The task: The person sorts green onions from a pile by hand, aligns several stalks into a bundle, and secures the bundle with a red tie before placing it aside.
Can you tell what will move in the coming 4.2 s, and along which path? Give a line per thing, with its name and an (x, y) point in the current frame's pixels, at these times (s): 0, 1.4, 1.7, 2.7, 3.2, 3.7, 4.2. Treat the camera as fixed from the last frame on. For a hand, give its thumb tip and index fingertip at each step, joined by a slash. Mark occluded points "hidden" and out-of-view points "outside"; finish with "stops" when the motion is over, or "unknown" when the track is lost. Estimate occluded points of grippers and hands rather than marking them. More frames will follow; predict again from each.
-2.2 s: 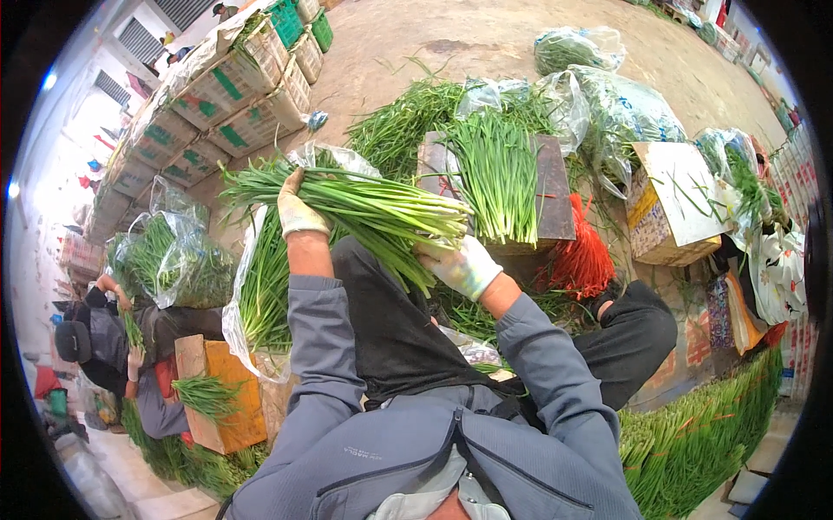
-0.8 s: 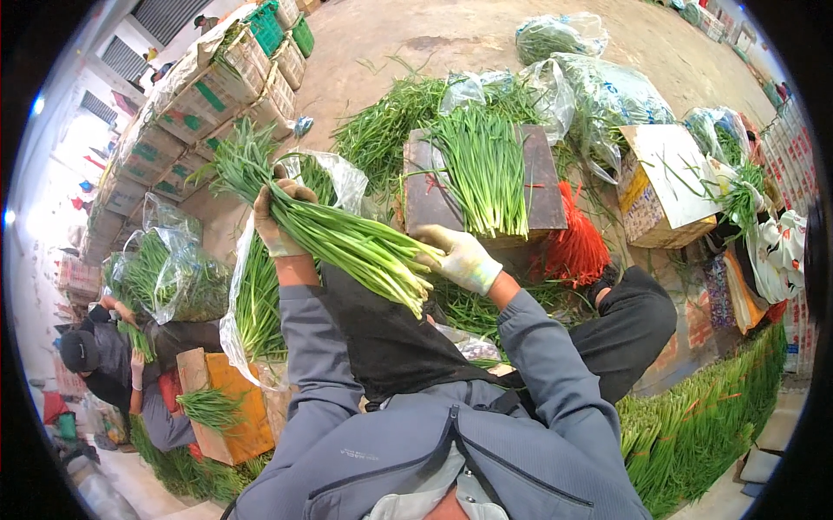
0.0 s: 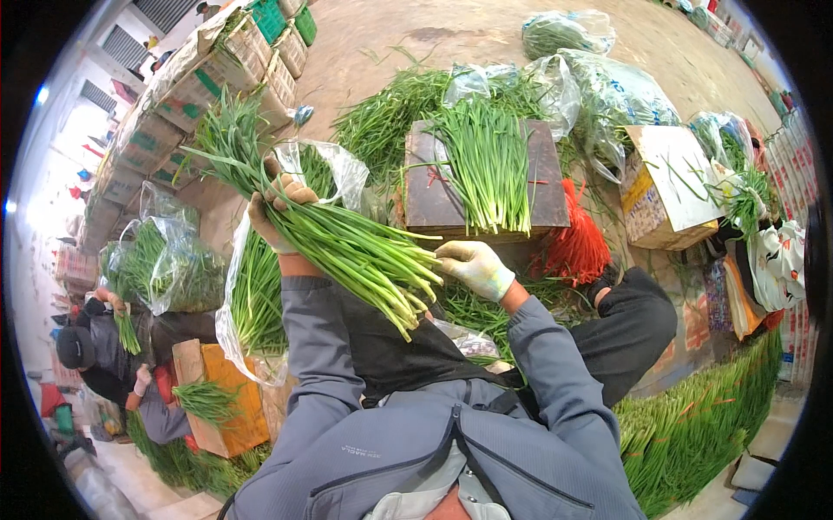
bunch of green onions: (319, 231) (310, 224) (321, 223) (332, 231) (376, 245) (346, 250) (350, 250)
single green onion stalk: hidden hidden hidden (579, 210) (437, 254) hidden hidden
left hand: (255, 198)/(269, 157) (263, 204)/(273, 164) (277, 197)/(289, 157) (274, 202)/(289, 169) (341, 213)/(356, 202) (296, 219)/(308, 206) (310, 221)/(338, 169)
right hand: (438, 265)/(432, 255) (442, 289)/(438, 279) (406, 269)/(394, 260) (616, 211)/(603, 203) (457, 215)/(446, 210) (507, 309)/(501, 295) (398, 242)/(396, 232)

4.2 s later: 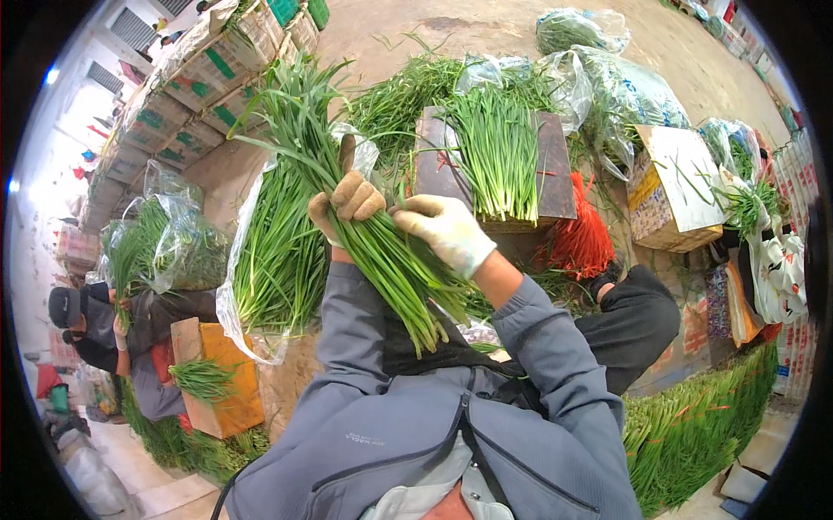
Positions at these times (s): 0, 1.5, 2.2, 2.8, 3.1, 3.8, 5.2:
bunch of green onions: (358, 227) (357, 196) (358, 187) (374, 177) (375, 181) (395, 149) (498, 137)
left hand: (319, 196)/(349, 146) (301, 164)/(310, 163) (304, 156)/(314, 152) (313, 152)/(322, 151) (337, 148)/(345, 149) (422, 166)/(433, 163) (519, 178)/(466, 165)
right hand: (407, 221)/(404, 213) (426, 271)/(428, 255) (442, 249)/(439, 242) (459, 265)/(474, 235) (473, 260)/(483, 259) (434, 283)/(466, 200) (497, 192)/(511, 187)

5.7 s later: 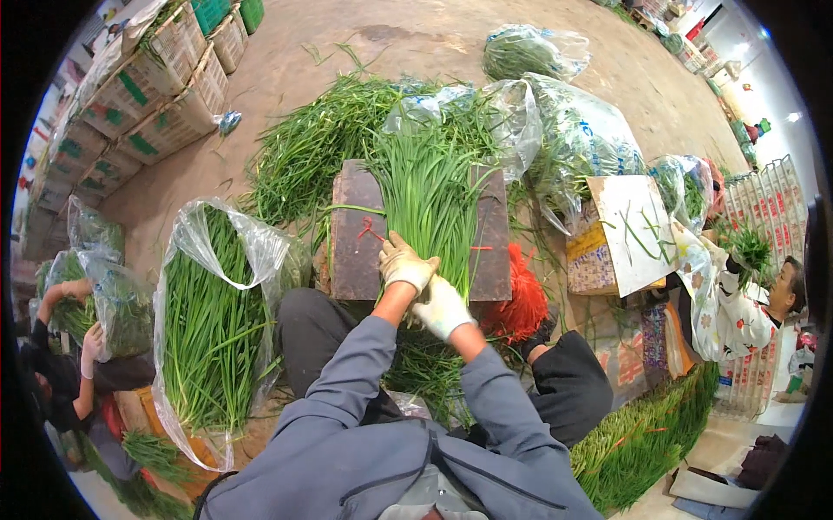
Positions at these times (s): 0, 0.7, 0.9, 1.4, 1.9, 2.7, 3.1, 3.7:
left hand: (436, 262)/(387, 232) (453, 265)/(412, 224) (451, 267)/(417, 225) (442, 257)/(409, 226) (441, 258)/(407, 226) (445, 260)/(412, 229) (438, 257)/(406, 226) (439, 244)/(389, 220)
right hand: (415, 297)/(426, 273) (439, 228)/(444, 206) (447, 229)/(450, 208) (477, 218)/(477, 210) (436, 186)/(445, 178) (492, 137)/(497, 125) (504, 225)/(507, 229) (467, 261)/(469, 239)

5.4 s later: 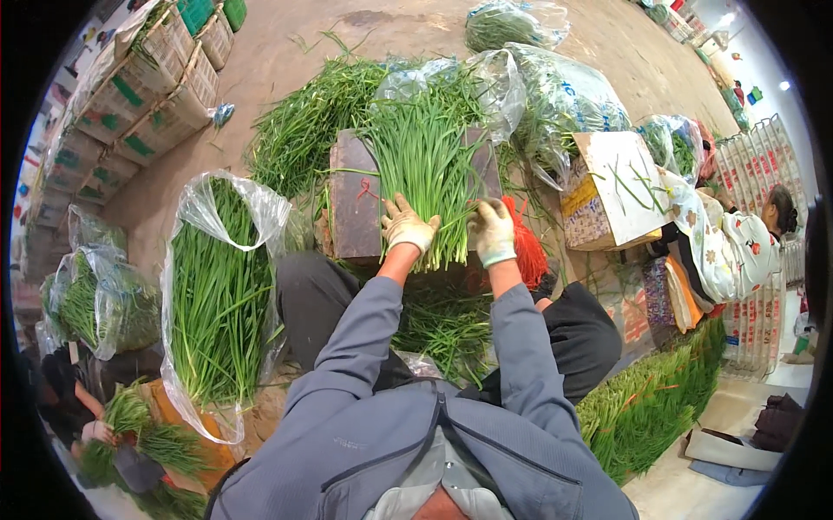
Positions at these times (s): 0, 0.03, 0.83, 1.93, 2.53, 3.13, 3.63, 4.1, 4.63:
red tie: (368, 191) (368, 191) (368, 191) (368, 191) (368, 191) (368, 191) (368, 191) (368, 191) (453, 213)
right hand: (481, 203)/(485, 198) (489, 203)/(493, 199) (445, 241)/(456, 234) (465, 224)/(478, 221) (428, 244)/(444, 223) (425, 262)/(429, 255) (429, 326)/(429, 320) (423, 271)/(422, 277) (464, 233)/(469, 225)

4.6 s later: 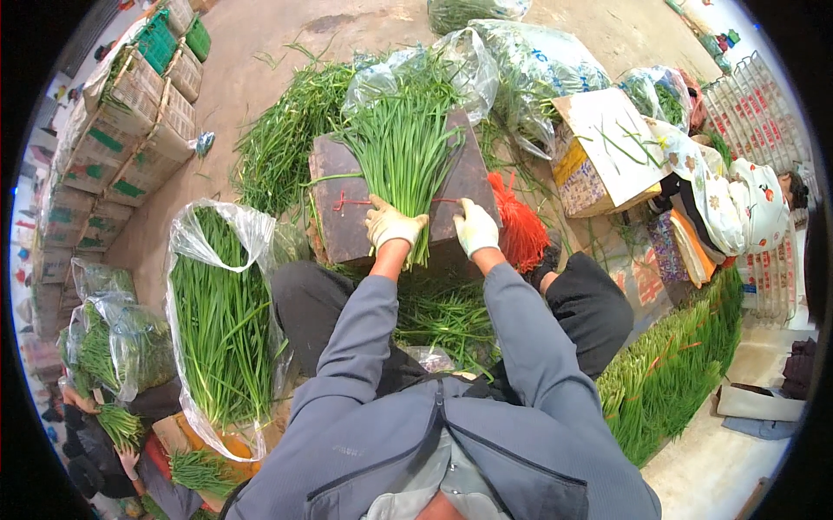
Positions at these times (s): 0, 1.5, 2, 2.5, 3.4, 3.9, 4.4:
bunch of green onions: (404, 166) (448, 189) (442, 198) (447, 197) (456, 189) stops
red tie: (442, 200) (392, 206) (395, 204) (397, 202) (411, 221) stops
left hand: (425, 219)/(367, 196) (431, 248)/(397, 211) (377, 208)/(369, 203) (400, 203)/(391, 203) (413, 217)/(408, 217) (417, 222)/(414, 217) (415, 219)/(415, 215)
right hand: (456, 218)/(460, 210) (426, 249)/(426, 241) (424, 247)/(427, 243) (426, 244)/(429, 241) (416, 229)/(423, 227) stops

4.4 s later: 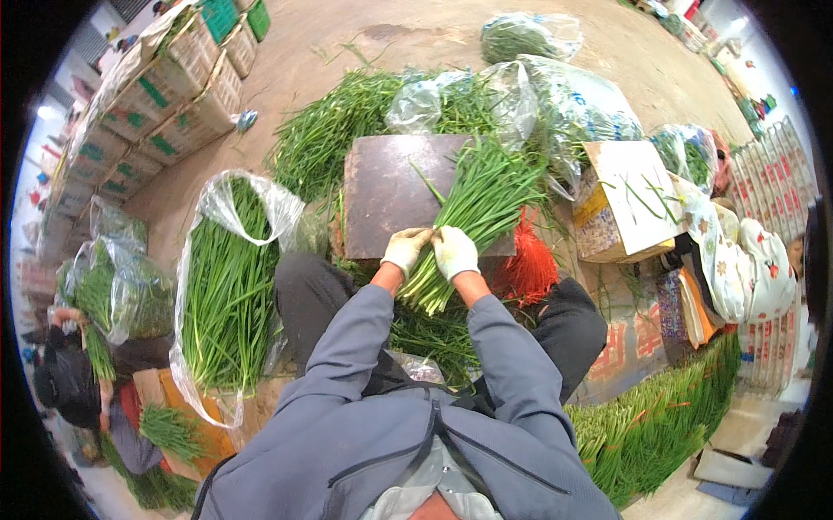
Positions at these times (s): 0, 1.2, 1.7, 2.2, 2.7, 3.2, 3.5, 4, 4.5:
bunch of green onions: (475, 214) (475, 208) (456, 186) (435, 203) (435, 207) (433, 211) (437, 146) (497, 177) (482, 239)
left hand: (434, 232)/(435, 229) (437, 267)/(414, 223) (438, 257)/(410, 226) (432, 250)/(437, 245) (436, 261)/(437, 248) (427, 261)/(434, 244) (440, 253)/(435, 209) (438, 247)/(438, 209) (433, 260)/(437, 221)
right hand: (436, 237)/(442, 236) (440, 238)/(436, 246) (451, 229)/(447, 243) (447, 239)/(442, 241) (470, 215)/(466, 214) (445, 238)/(440, 245) (436, 222)/(446, 197) (428, 232)/(430, 194) (426, 236)/(430, 205)

